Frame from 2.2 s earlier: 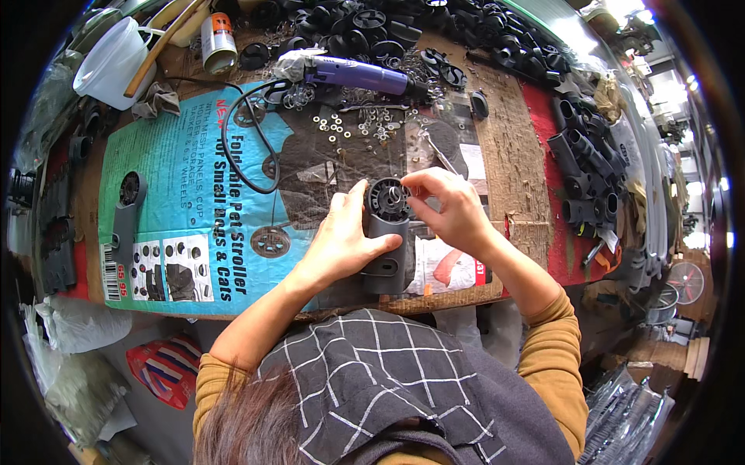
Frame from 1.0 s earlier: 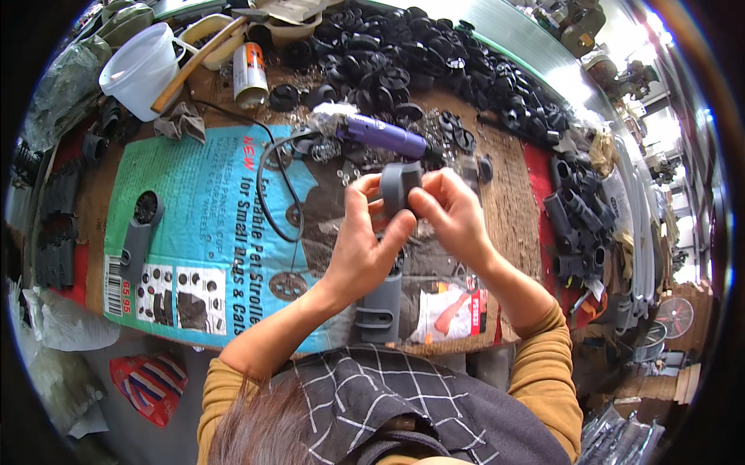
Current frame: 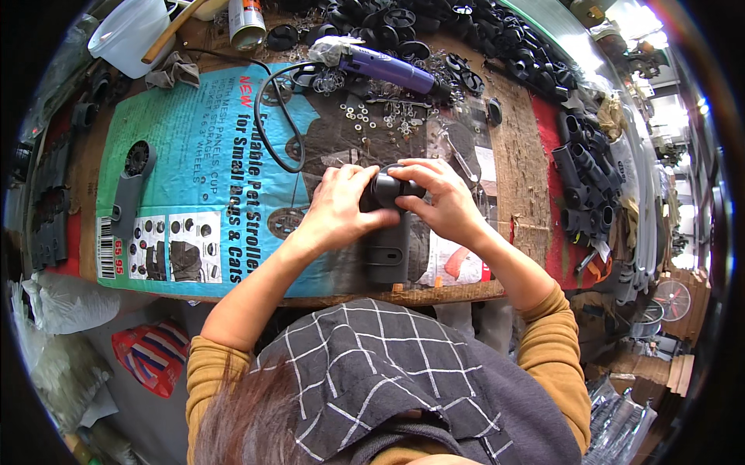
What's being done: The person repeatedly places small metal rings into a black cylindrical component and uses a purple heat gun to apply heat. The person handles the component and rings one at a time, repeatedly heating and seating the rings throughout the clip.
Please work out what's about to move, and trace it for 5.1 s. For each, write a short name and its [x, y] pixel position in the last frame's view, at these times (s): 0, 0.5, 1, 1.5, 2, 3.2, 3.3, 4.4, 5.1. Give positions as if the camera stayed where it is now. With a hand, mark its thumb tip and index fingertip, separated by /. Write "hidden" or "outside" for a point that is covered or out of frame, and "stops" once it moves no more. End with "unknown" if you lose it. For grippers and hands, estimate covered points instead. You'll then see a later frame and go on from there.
dark gray plastic joint housing: [385, 237] [394, 238] [421, 260] [392, 198] [372, 242] [365, 245] [364, 246] [391, 231] [392, 233]
black round plastic joint cap: [391, 189] [400, 198] [419, 204] [371, 193] [362, 201] [361, 206] [361, 205] [391, 193] [393, 193]
small metal ring fastener: hidden hidden hidden hidden hidden hidden hidden [431, 147] [433, 162]
left hand: [390, 215]/[371, 168] [404, 190]/[382, 194] [437, 244]/[403, 195] [379, 219]/[363, 159] [386, 213]/[364, 172] [380, 218]/[370, 185] [379, 218]/[369, 184] [416, 204]/[393, 168] [414, 204]/[400, 176]
right hand: [402, 202]/[394, 174] [403, 210]/[405, 182] [410, 258]/[411, 205] [391, 203]/[395, 181] [380, 190]/[374, 185] [373, 125]/[379, 123] [378, 126]/[385, 123] [434, 148]/[436, 148] [433, 162]/[435, 163]

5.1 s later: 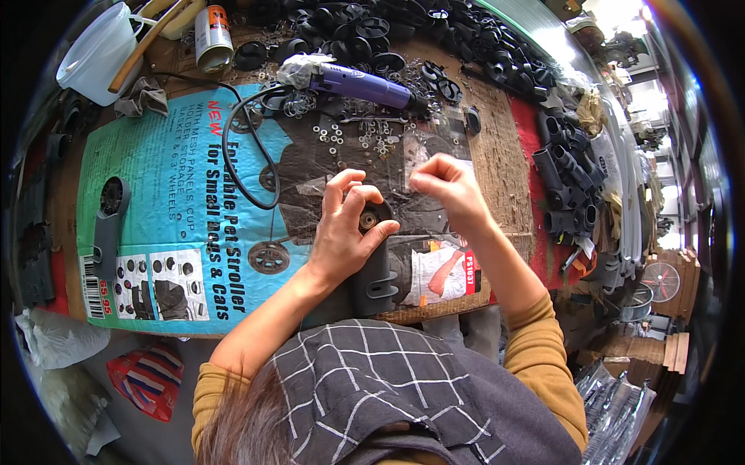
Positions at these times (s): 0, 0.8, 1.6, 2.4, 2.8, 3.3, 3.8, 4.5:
dark gray plastic joint housing: [374, 260] [377, 262] [377, 262] [378, 270] [377, 264] [373, 261] [387, 225] hidden
black round plastic joint cap: [372, 217] [379, 214] [381, 217] [375, 219] [377, 212] [377, 209] [373, 174] hidden
purple corded electric tool: [357, 86] [388, 65] [514, 185] [486, 232] [477, 230] [518, 140] [405, 104] [405, 104]
left hand: [394, 226]/[378, 199] [387, 218]/[384, 207] [386, 218]/[385, 207] [382, 224]/[377, 205] [379, 222]/[379, 188] [386, 215]/[378, 188] [388, 167]/[384, 145] [120, 228]/[93, 197]
right hand: [411, 180]/[413, 181] [397, 118]/[402, 59] [548, 197]/[473, 156] [467, 264]/[466, 159] [462, 292]/[432, 163] [453, 134]/[453, 96] [402, 165]/[419, 133] [537, 151]/[535, 151]

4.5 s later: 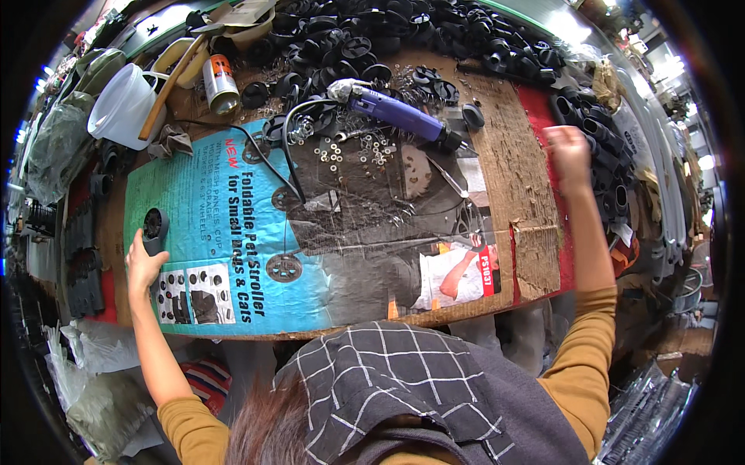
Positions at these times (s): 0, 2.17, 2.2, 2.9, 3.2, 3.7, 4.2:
dark gray plastic joint housing: [153, 238] [369, 276] [369, 276] [379, 263] stops
black round plastic joint cap: hidden [381, 208] [382, 211] [380, 217] [377, 213] [415, 187] [409, 223]
left hand: [163, 250]/[137, 226] [382, 232]/[364, 183] [380, 233]/[364, 186] [385, 252]/[358, 197] [381, 252]/[358, 201] stops
right hand: [548, 135]/[547, 136] [395, 205]/[388, 168] [392, 225]/[384, 183] [394, 227]/[386, 198] [392, 224]/[382, 200] [422, 198]/[424, 173] [385, 228]/[390, 217]

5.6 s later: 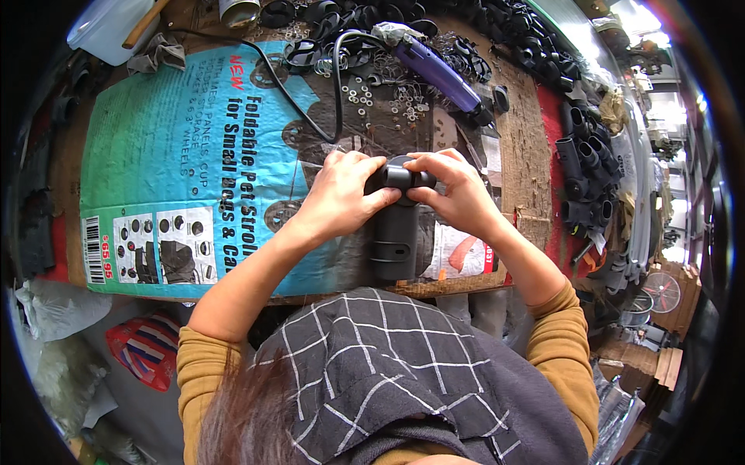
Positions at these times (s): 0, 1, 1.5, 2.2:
dark gray plastic joint housing: [395, 229] [423, 245] [412, 248] [390, 226]
black round plastic joint cap: [400, 178] [425, 214] [414, 227] [364, 200]
left hand: [393, 200]/[380, 160] [440, 268]/[424, 201] [432, 272]/[402, 215] [360, 212]/[344, 189]
right hand: [417, 199]/[413, 169] [414, 264]/[418, 206] [409, 259]/[412, 213] [370, 201]/[370, 181]

